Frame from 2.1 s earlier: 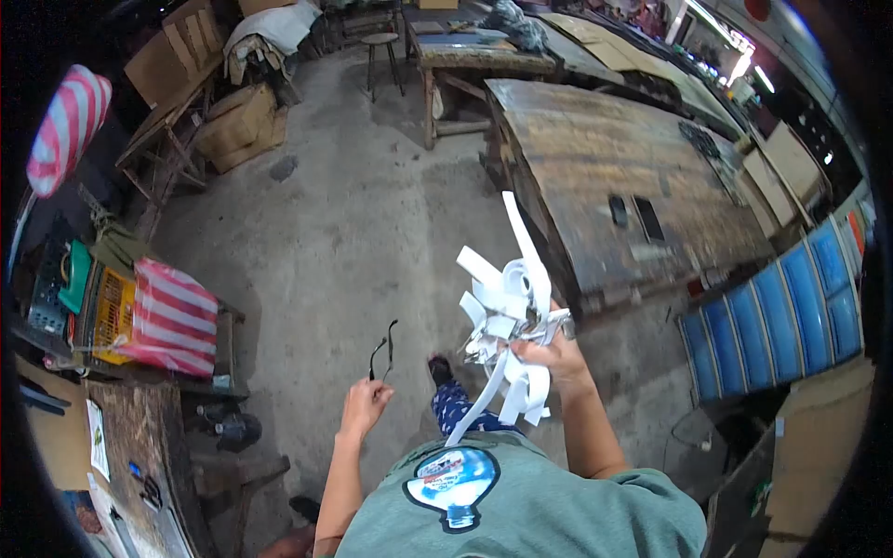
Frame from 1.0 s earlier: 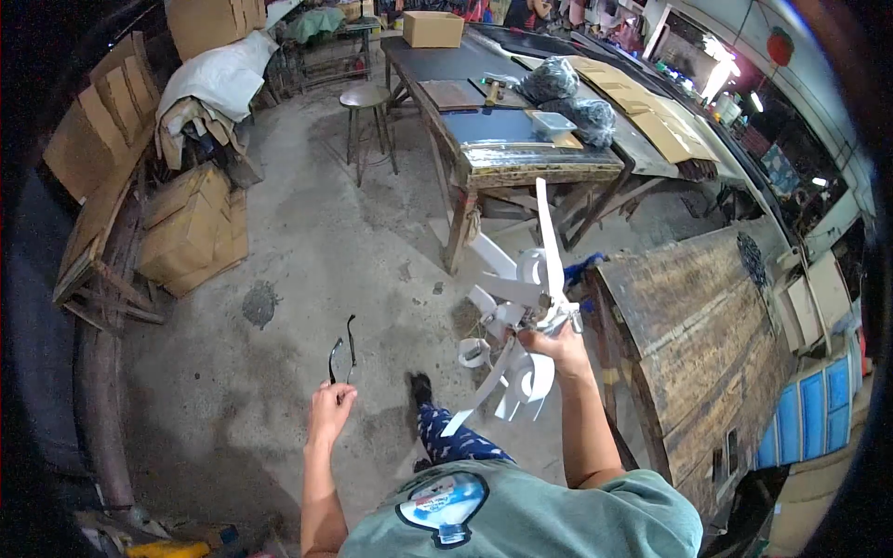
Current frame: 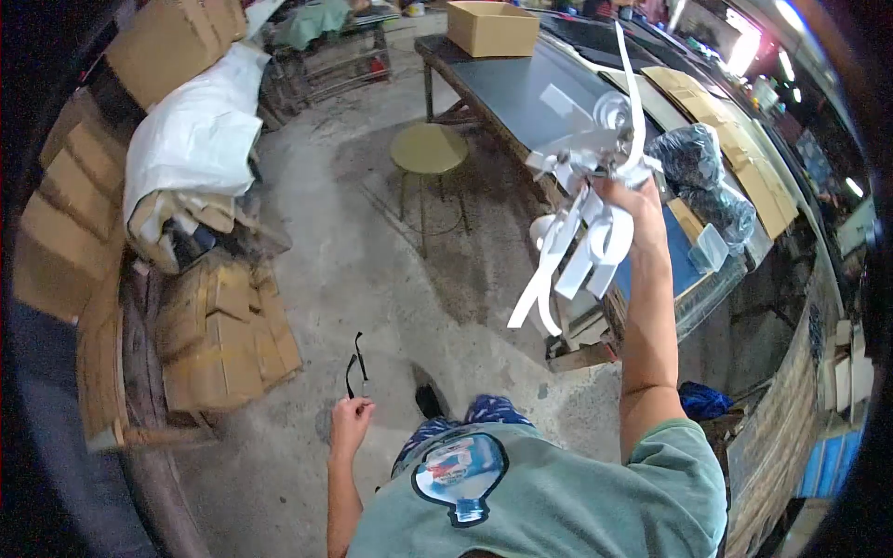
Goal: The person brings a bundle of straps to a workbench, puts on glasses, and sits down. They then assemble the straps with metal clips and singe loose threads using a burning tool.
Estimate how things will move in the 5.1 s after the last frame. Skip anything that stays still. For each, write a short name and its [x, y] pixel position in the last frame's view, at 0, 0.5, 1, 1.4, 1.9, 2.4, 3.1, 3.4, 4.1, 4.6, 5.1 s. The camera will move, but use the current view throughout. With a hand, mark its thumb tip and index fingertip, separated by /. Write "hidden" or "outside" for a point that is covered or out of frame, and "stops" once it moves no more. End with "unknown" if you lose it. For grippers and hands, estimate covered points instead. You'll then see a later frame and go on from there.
black-framed eyeglasses: [359, 370] [367, 196] [376, 120] [417, 58] [497, 42] [551, 45] [572, 56] [544, 49] [480, 45] [479, 30] [469, 18]
bundle of white straps: [589, 188] [531, 62] [521, 60] [520, 64] [541, 101] stops
left hand: [372, 407]/[368, 403] [362, 218]/[360, 218] [366, 132]/[367, 133] [408, 69]/[412, 66] [483, 46]/[490, 41] [534, 45]/[544, 45] [558, 49]/[568, 49] [538, 42]/[534, 44] [482, 37]/[481, 40] [472, 24]/[468, 25] [453, 15]/[457, 13]
right hand: [598, 183]/[595, 156] [517, 40]/[518, 38] [512, 45]/[518, 42] [513, 52]/[519, 48] [540, 92]/[558, 87] [545, 96]/[560, 99] [549, 98]/[564, 101] [552, 100]/[562, 103] [485, 39]/[500, 40] [484, 40]/[489, 35] [476, 24]/[480, 24]

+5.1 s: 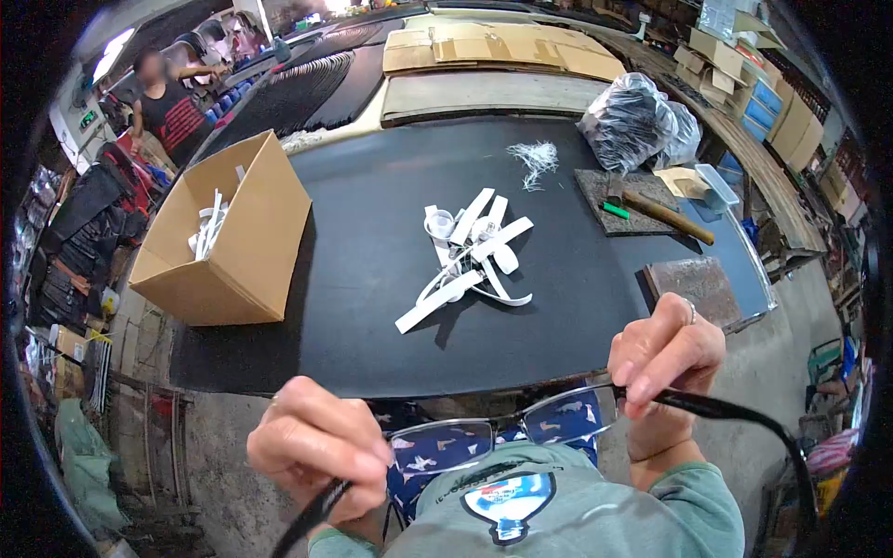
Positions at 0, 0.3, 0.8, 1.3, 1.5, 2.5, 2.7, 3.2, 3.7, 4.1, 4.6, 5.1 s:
black-framed eyeglasses: [508, 425] [528, 426] [678, 475] hidden hidden hidden hidden hidden hidden hidden hidden hidden
bundle of white straps: [467, 251] [467, 251] [467, 251] [467, 251] [467, 251] [467, 251] [467, 251] [467, 251] [467, 251] [467, 251] [472, 249] [466, 232]
small glowing burning stick: hidden hidden [665, 316] [665, 316] [665, 316] [674, 315] [696, 308] [677, 334] [672, 335] [631, 301] [587, 293] [613, 288]
short white strap with clip: hidden hidden hidden hidden hidden hidden hidden hidden hidden hidden [478, 199] [465, 105]
left hand: [394, 491]/[364, 459] [385, 551]/[345, 498] outside outside [225, 523]/[160, 514] [379, 317]/[378, 306] [381, 317]/[384, 308] [383, 316]/[387, 309] [386, 314]/[383, 303] [442, 261]/[436, 260] [472, 230]/[456, 230] [473, 114]/[465, 123]
right hand: [621, 409]/[632, 389] [650, 433]/[659, 409] [740, 484]/[766, 475] unknown

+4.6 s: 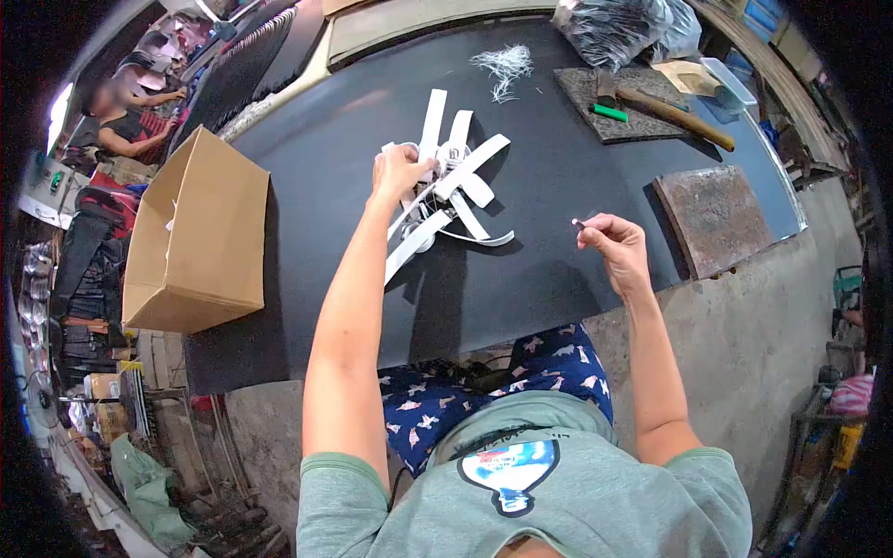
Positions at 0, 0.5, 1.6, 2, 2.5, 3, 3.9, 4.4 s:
bundle of white straps: [444, 181] [426, 167] stops
small glowing burning stick: [578, 225] [613, 214] [541, 205] [402, 286] [407, 293] [406, 299] [403, 308] [454, 252]
short white strap with clip: [433, 126] [375, 27] [359, 241] [341, 285] [345, 296] [342, 296] [340, 301] [400, 246]
short white strap with clip: hidden hidden [479, 230] [408, 276] [424, 274] stops
left hand: [432, 163]/[416, 166] [386, 34]/[383, 47] [402, 257]/[400, 256] [385, 293]/[380, 285] [379, 306]/[374, 297] [378, 307]/[372, 297] [370, 315]/[366, 302] [404, 290]/[382, 270]
right hand: [585, 232]/[584, 230] [616, 223]/[612, 221] [549, 214]/[546, 209] [404, 289]/[409, 289] [412, 296]/[419, 293] [411, 301]/[418, 293] [406, 308]/[410, 300] [468, 230]/[466, 233]

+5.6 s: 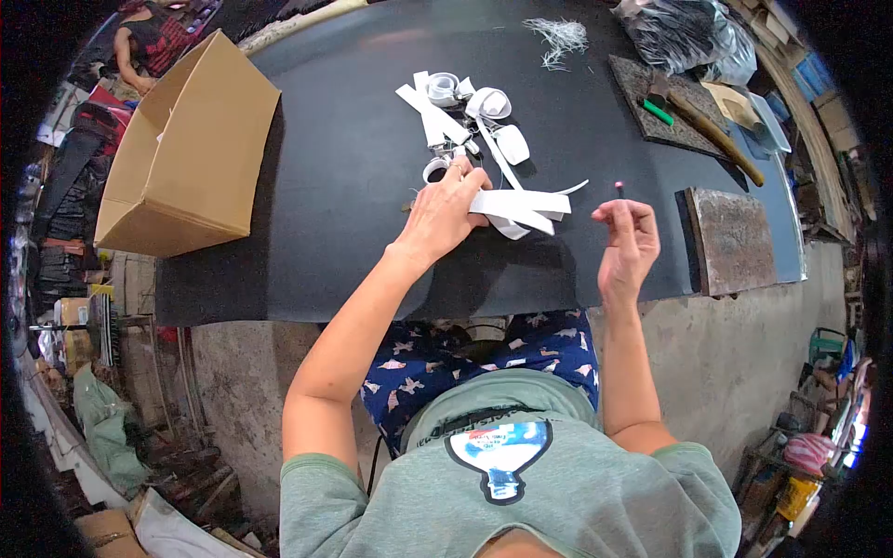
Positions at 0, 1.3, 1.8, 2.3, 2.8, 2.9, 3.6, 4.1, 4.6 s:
small glowing burning stick: [619, 191] [682, 199] [464, 209] [480, 183] [530, 184] [534, 190] [551, 205] [575, 186] [556, 199]
short white strap with clip: [509, 206] [425, 155] [345, 216] [376, 201] [355, 226] [349, 227] [376, 209] [448, 202] [468, 293]
short white strap with clip: [523, 202] [460, 156] [354, 202] [368, 202] [368, 207] [360, 204] [388, 218] [464, 203] [490, 312]
short white strap with clip: hidden [461, 211] [388, 233] [410, 247] [396, 222] [395, 221] [427, 213] [480, 184] hidden
short white strap with clip: hidden hidden [449, 216] [479, 208] [512, 197] [514, 200] [517, 210] [529, 198] [535, 220]
left hand: [485, 217]/[480, 188] [455, 185]/[448, 194] [382, 224]/[385, 234] [403, 220]/[409, 214] [420, 221]/[425, 211] [421, 219]/[421, 209] [451, 231]/[455, 229] [463, 242]/[469, 232] [440, 266]/[475, 258]
right hand: [620, 205]/[618, 206] [677, 217]/[674, 214] [477, 211]/[473, 210] [488, 187]/[491, 194] [535, 192]/[532, 194] [538, 196]/[535, 200] [556, 212]/[547, 212] [579, 194]/[570, 198] [563, 204]/[556, 208]

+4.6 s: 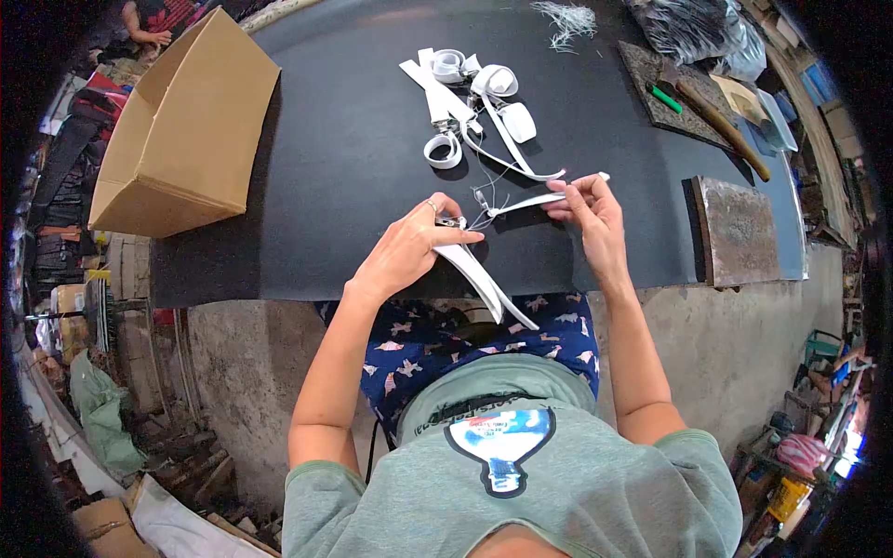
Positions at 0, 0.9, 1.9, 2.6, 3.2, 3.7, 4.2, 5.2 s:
small glowing burning stick: [564, 179] [474, 221] [493, 203] [553, 192] [581, 187] [597, 184] [473, 204] [505, 179]
short white strap with clip: [470, 272] [470, 272] [454, 265] [316, 143] [342, 136] stops
short white strap with clip: [495, 290] [498, 287] [466, 261] [343, 127] [362, 132] stops
short white strap with clip: hidden hidden [514, 274] [409, 194] [335, 144] stops
short white strap with clip: [541, 199] [543, 193] [546, 192] [531, 194] [531, 194] [525, 219] [506, 267] [329, 104]
short white strap with clip: [509, 163] [509, 163] [509, 163] [509, 163] [509, 163] [509, 163] [509, 163] [498, 187]
left hand: [442, 244]/[478, 236] [445, 251]/[472, 242] [414, 244]/[437, 239] [337, 152]/[346, 158] [391, 144]/[358, 108] [474, 248]/[473, 229] [457, 270]/[467, 257] [304, 158]/[309, 157]
right hand: [571, 184]/[563, 188] [488, 230]/[496, 224] [504, 214]/[509, 211] [558, 205]/[561, 201] [583, 198]/[585, 195] [595, 198]/[596, 193] [487, 211]/[492, 201] [515, 181]/[512, 187]

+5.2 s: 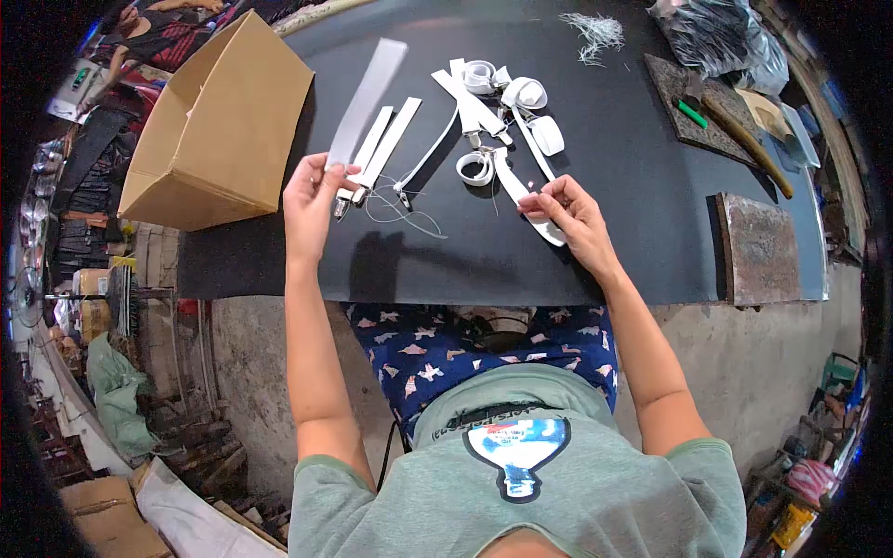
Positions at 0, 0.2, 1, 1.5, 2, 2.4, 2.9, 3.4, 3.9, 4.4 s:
small glowing burning stick: [533, 191] [534, 192] [539, 194] [565, 198] [523, 185] [521, 178] [503, 206] [501, 213] [501, 208] [508, 197]
short white strap with clip: [363, 112] [360, 144] [365, 135] stops
coiled white strap with clip: [474, 167] [474, 167] [474, 167] [467, 193] [481, 208] [477, 213] [472, 221] [473, 221] [452, 234] [426, 235]
short white strap with clip: [525, 199] [526, 199] [528, 192] [545, 202] [531, 208] [555, 187] [555, 188] [555, 187] [550, 188] [544, 188]
left hand: [338, 163]/[343, 162] [364, 156]/[365, 152] [474, 179]/[457, 138] [471, 206]/[471, 193] [488, 221]/[482, 209] [485, 228]/[475, 220] [476, 231]/[469, 227] [479, 232]/[470, 228] [460, 241]/[452, 235] [431, 235]/[429, 227]
right hand: [543, 194]/[539, 199] [543, 196]/[539, 201] [542, 199]/[542, 201] [573, 205]/[569, 204] [533, 196]/[532, 199] [528, 186]/[536, 188] [514, 212]/[523, 210] [511, 218]/[520, 214] [511, 213]/[521, 210] [514, 207]/[520, 202]

